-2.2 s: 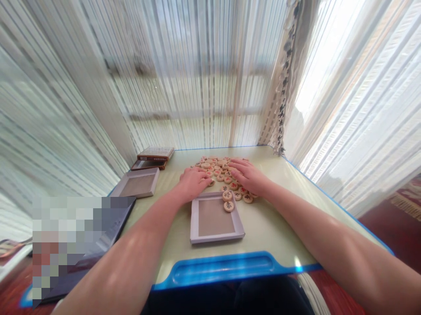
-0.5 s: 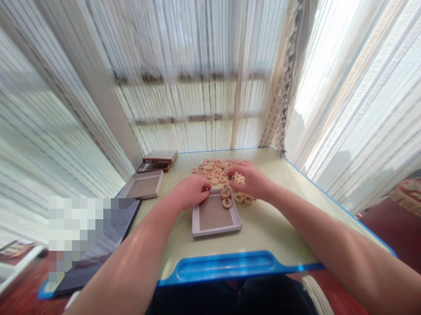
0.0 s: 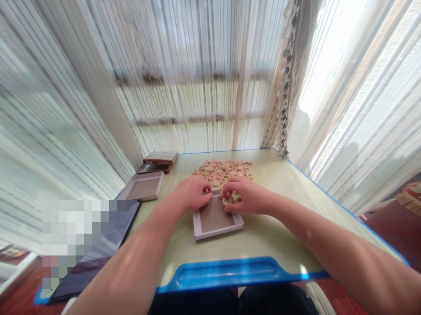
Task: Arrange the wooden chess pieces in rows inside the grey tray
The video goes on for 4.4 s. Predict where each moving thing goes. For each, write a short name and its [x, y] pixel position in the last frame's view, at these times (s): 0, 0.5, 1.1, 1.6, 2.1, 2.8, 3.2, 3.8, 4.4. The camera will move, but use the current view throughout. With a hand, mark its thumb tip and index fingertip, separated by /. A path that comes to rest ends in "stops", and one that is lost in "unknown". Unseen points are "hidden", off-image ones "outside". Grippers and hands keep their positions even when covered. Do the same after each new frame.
left hand: [211, 194]/[209, 197] [218, 198]/[218, 196] [223, 208]/[219, 197] [226, 207]/[219, 197] [220, 204]/[221, 196] [223, 206]/[220, 198] [219, 200]/[221, 195] [220, 193]/[220, 195] [223, 192]/[218, 196]
right hand: [228, 208]/[226, 199] [228, 207]/[227, 201] [229, 206]/[230, 200] [231, 203]/[228, 199] [231, 203]/[228, 199] [232, 204]/[229, 199] [231, 204]/[230, 199] [231, 202]/[231, 198] [235, 193]/[227, 195]

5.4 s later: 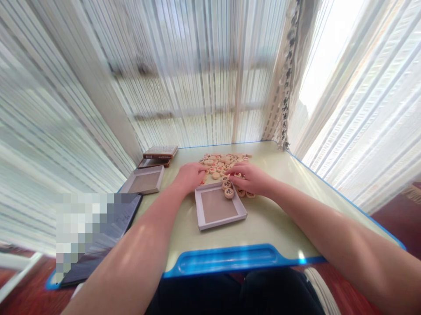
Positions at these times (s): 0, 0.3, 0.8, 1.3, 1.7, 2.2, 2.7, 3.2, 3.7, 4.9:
grey tray: [219, 206] [219, 206] [219, 206] [212, 197] [211, 194] [212, 196] stops
round wooden chess piece: hidden hidden hidden [213, 169] [216, 167] [224, 173] [225, 194] stops
left hand: [205, 172]/[209, 173] [209, 172]/[208, 173] [204, 170]/[204, 167] [213, 170]/[215, 162] [217, 170]/[215, 163] [224, 175]/[223, 161] [219, 183]/[218, 169] [222, 187]/[218, 169] [215, 185]/[219, 169] [220, 187]/[220, 172]
right hand: [231, 177]/[225, 176] [233, 185]/[223, 174] [241, 222]/[219, 174] [231, 210]/[217, 169] [229, 204]/[217, 167] [226, 181]/[220, 170] [227, 197]/[224, 191] [226, 199]/[226, 193] [226, 196]/[228, 194] [226, 195]/[226, 195]

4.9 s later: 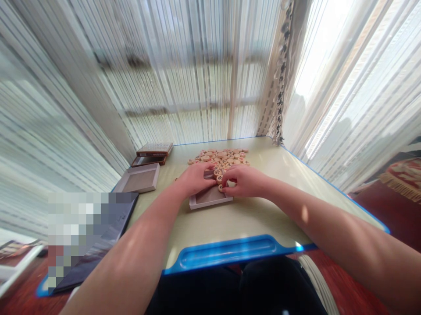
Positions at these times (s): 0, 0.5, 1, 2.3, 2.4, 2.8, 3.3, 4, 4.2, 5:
left hand: [217, 182]/[217, 167] [216, 181]/[218, 168] [212, 174]/[216, 169] [199, 168]/[208, 167] [201, 169]/[209, 170] [206, 167]/[207, 175] [206, 166]/[205, 172] [209, 167]/[208, 172] stops
right hand: [224, 190]/[224, 190] [227, 181]/[223, 182] [225, 190]/[223, 190] [230, 168]/[225, 168] [229, 168]/[225, 168] [231, 167]/[227, 167] [234, 164]/[231, 164] stops

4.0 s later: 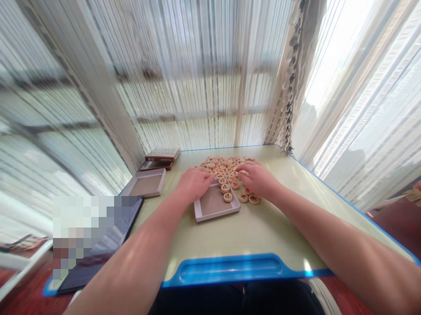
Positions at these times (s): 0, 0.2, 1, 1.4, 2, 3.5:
right hand: [239, 172]/[236, 172] [240, 172]/[235, 172] [238, 173]/[235, 173] [239, 175]/[235, 175] [231, 180]/[225, 172] [245, 177]/[235, 176]

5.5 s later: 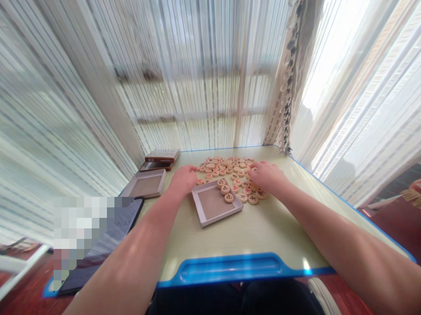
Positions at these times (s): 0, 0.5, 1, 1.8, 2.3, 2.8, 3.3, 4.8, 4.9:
round wooden chess piece: hidden hidden hidden [243, 185] [238, 180] [232, 184] [224, 198] stops
left hand: [192, 176]/[196, 172] [189, 191]/[189, 185] [191, 175]/[193, 171] [204, 180]/[207, 184] [204, 183]/[210, 183] [201, 183]/[207, 183] [214, 196]/[212, 178] [215, 192]/[214, 180] [218, 190]/[214, 180]
right hand: [250, 170]/[250, 168] [254, 176]/[251, 168] [254, 175]/[245, 167] [242, 186]/[248, 185] [243, 178]/[238, 177] [233, 190]/[229, 182] [226, 201]/[220, 196] [229, 193]/[223, 193] [229, 194]/[222, 193]

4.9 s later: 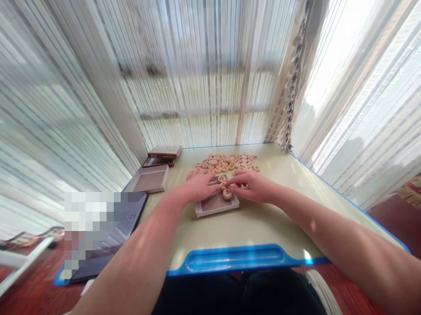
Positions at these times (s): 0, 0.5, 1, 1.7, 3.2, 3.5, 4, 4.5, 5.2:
round wooden chess piece: hidden hidden [254, 188] [255, 193] [228, 207] [227, 205] [228, 204] [227, 204] [224, 202]
left hand: [221, 185]/[217, 176] [222, 185]/[218, 176] [220, 190]/[217, 175] [210, 180]/[215, 166] [203, 182]/[211, 181] [204, 181]/[211, 181] [210, 182]/[211, 186] [216, 183]/[217, 187] [216, 184]/[217, 187]
right hand: [233, 189]/[225, 188] [232, 184]/[226, 182] [254, 192]/[254, 192] [257, 198]/[253, 196] [225, 213]/[224, 210] [232, 208]/[227, 209] [237, 207]/[232, 202] [235, 214]/[227, 203] [231, 217]/[223, 209]

